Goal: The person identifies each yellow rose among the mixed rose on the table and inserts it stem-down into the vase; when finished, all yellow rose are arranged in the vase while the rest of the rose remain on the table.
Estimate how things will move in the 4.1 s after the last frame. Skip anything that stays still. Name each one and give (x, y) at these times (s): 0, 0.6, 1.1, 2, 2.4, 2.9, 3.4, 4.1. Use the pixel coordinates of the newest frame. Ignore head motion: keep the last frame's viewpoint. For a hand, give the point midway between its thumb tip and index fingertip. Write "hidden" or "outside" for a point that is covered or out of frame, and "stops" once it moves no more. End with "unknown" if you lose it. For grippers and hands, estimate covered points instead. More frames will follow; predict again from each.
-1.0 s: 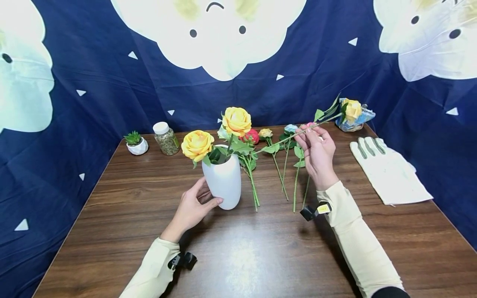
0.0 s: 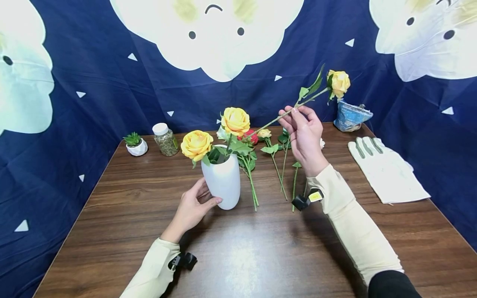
yellow rose with long stem: (313, 98) (301, 91) (284, 85) (256, 82) (248, 83) (245, 82) (236, 87) (234, 92)
right hand: (290, 108) (278, 104) (263, 100) (237, 102) (232, 105) (229, 106) (224, 113) (221, 117)

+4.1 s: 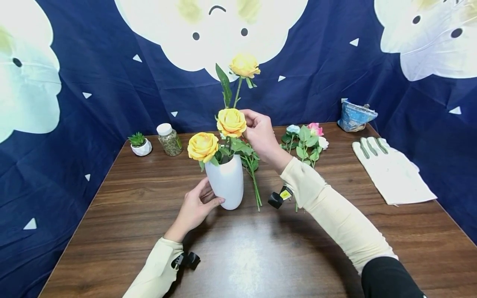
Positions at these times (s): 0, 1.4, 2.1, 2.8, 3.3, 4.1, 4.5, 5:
yellow rose with long stem: (238, 93) (245, 87) (227, 99) (214, 114) stops
right hand: (225, 118) (231, 115) (226, 133) (266, 126) (295, 125) (284, 146) (280, 155) (278, 157)

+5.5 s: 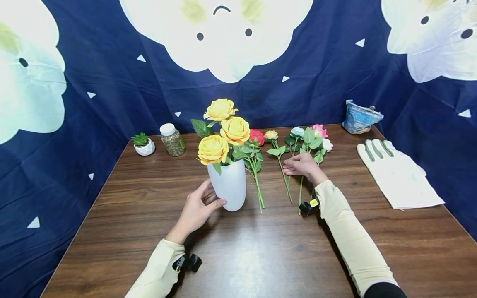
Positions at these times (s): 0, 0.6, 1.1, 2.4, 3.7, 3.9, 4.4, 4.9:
yellow rose with long stem: (278, 152) (278, 152) (280, 153) (305, 129) (329, 105) (331, 106) (331, 111) (329, 113)
right hand: (279, 163) (275, 167) (278, 167) (286, 147) (293, 127) (291, 128) (284, 131) (280, 133)

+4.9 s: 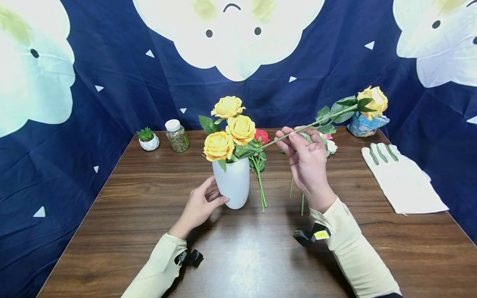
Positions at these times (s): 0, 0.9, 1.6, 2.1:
yellow rose with long stem: (338, 114) (303, 113) (290, 110) (278, 110)
right hand: (287, 132) (258, 139) (251, 137) (246, 140)

